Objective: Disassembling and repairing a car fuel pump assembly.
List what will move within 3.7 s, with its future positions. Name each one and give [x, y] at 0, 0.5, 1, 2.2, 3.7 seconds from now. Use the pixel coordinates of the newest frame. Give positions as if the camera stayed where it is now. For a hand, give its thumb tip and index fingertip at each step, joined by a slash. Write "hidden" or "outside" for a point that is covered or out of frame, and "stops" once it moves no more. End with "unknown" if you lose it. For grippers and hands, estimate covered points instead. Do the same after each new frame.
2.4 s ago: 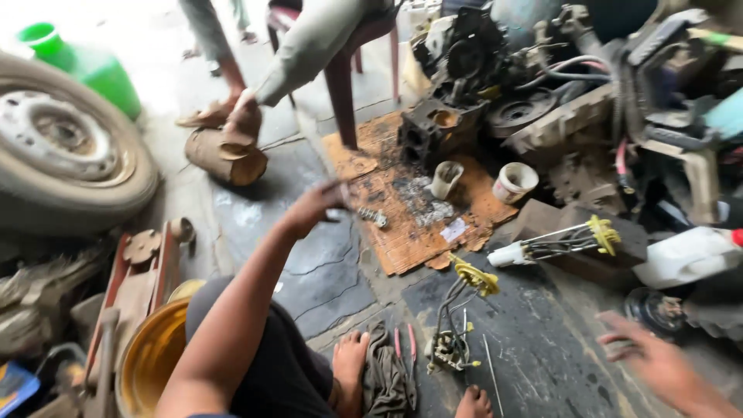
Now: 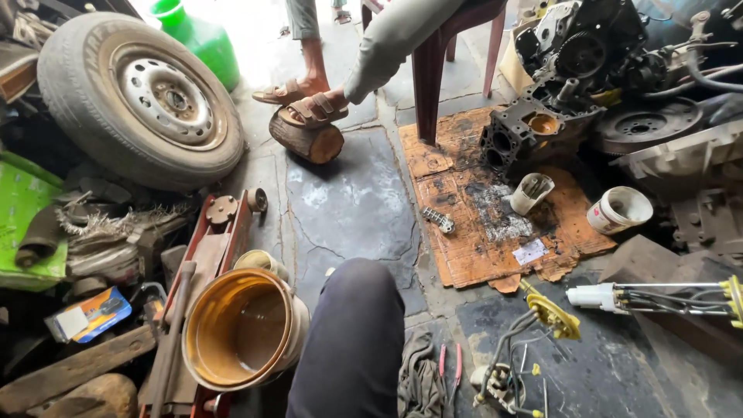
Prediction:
fuel pump assembly with yellow flange and dirty beige housing: [519, 352] [519, 352] [519, 352] [519, 352] [502, 357]
left hand: [284, 377]/[296, 372] [333, 226]/[333, 213] [445, 318]/[455, 295] [410, 307]/[415, 286] [491, 379]/[505, 349]

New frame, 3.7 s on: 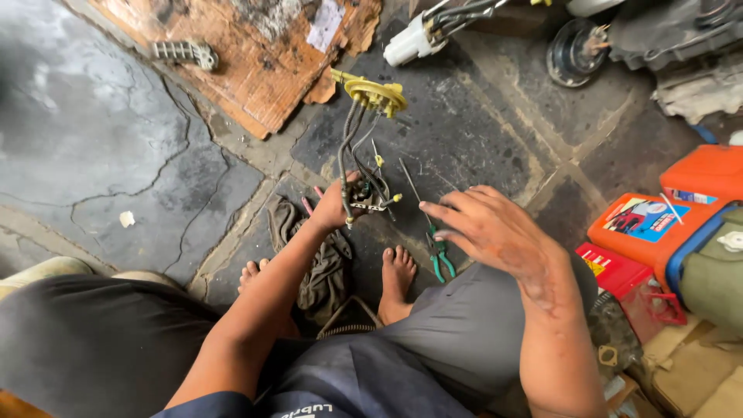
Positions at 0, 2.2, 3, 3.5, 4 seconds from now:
fuel pump assembly with yellow flange and dirty beige housing: [367, 168] [252, 220] [293, 260] [371, 275] [295, 267]
long green-handled screwdriver: [423, 211] [423, 211] [423, 211] [423, 211] [556, 237]
left hand: [367, 208]/[363, 173] [294, 228]/[286, 166] [334, 267]/[309, 209] [372, 281]/[366, 225] [276, 251]/[302, 219]

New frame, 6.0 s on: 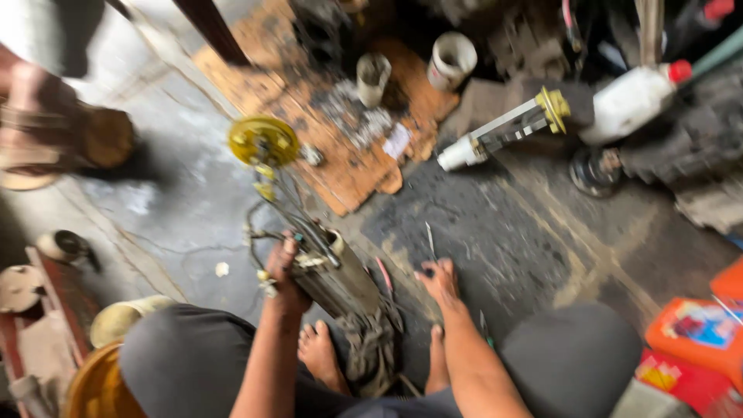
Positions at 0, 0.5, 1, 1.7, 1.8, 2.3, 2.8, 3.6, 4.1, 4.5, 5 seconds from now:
fuel pump assembly with yellow flange and dirty beige housing: [308, 238] [333, 240] [340, 244] [362, 253] [370, 258] [395, 280] [414, 305] [408, 310] [380, 278] [379, 272] [374, 273]
short green-handled screwdriver: [432, 253] [411, 187] [499, 212] [490, 248] [486, 247] [503, 251] [495, 251] [473, 227] [416, 251] [415, 252] [396, 250]
left hand: [290, 240]/[313, 223] [317, 234]/[338, 232] [311, 230]/[350, 230] [343, 239]/[370, 239] [346, 239]/[379, 239] [365, 256]/[413, 264] [382, 268]/[431, 284] [381, 276]/[424, 293] [361, 252]/[391, 265] [359, 248]/[390, 265] [354, 247]/[378, 263]
right hand: [416, 275]/[424, 264] [419, 211]/[417, 195] [528, 181]/[522, 159] [488, 211]/[480, 191] [485, 215]/[476, 192] [518, 219]/[506, 188] [507, 219]/[492, 189] [515, 185]/[489, 163] [404, 262]/[398, 227] [412, 263]/[395, 232] [396, 255]/[379, 228]

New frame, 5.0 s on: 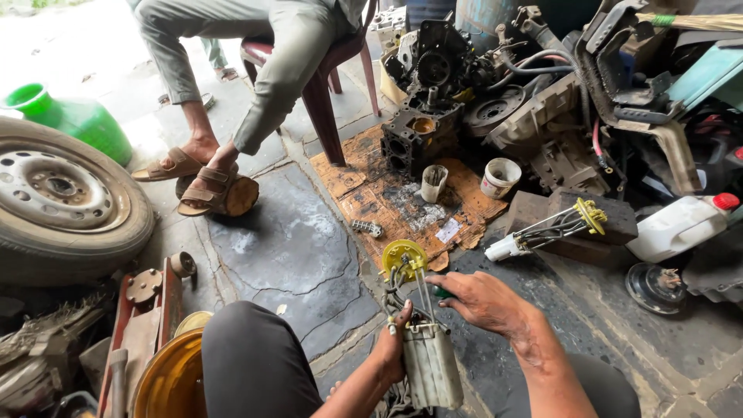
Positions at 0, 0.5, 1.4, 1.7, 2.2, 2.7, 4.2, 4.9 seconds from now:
fuel pump assembly with yellow flange and dirty beige housing: [423, 327] [423, 330] [447, 348] [448, 347] [447, 351] [443, 351] [402, 302] [408, 297]
short green-handled screwdriver: [441, 293] [461, 276] [482, 270] [483, 269] [482, 269] [471, 269] [481, 377] [480, 353]
left hand: [406, 300]/[427, 320] [401, 307]/[431, 322] [408, 326]/[456, 337] [413, 321]/[466, 339] [416, 318]/[461, 334] [416, 321]/[463, 339] [375, 283]/[407, 288] [386, 280]/[391, 288]
right hand: [442, 303]/[428, 277] [452, 283]/[450, 265] [499, 236]/[489, 230] [501, 235]/[490, 229] [497, 232]/[486, 236] [485, 231]/[475, 234] [458, 350]/[445, 318] [473, 337]/[459, 309]

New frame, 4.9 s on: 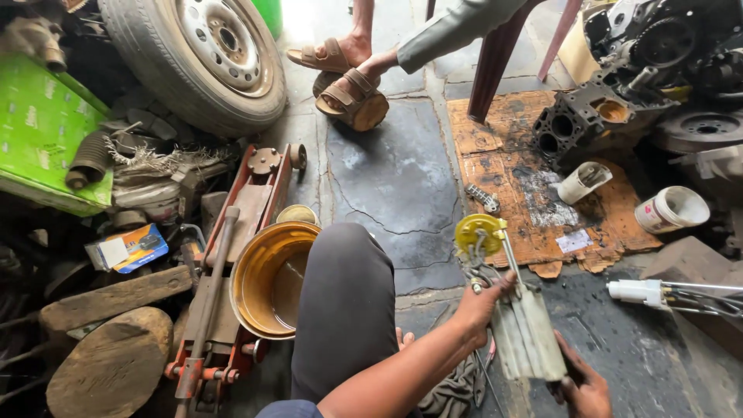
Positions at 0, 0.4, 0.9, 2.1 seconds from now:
fuel pump assembly with yellow flange and dirty beige housing: [513, 300] [516, 320] [531, 355] [531, 345]
short green-handled screwdriver: [560, 395] [553, 388] [544, 380] [639, 341]
left hand: [508, 273]/[504, 282] [510, 286]/[511, 300] [520, 339]/[524, 349] [518, 325]/[532, 328]
right hand: [562, 376]/[556, 340] [556, 395]/[549, 362] [547, 404]/[516, 370] [619, 345]/[629, 322]

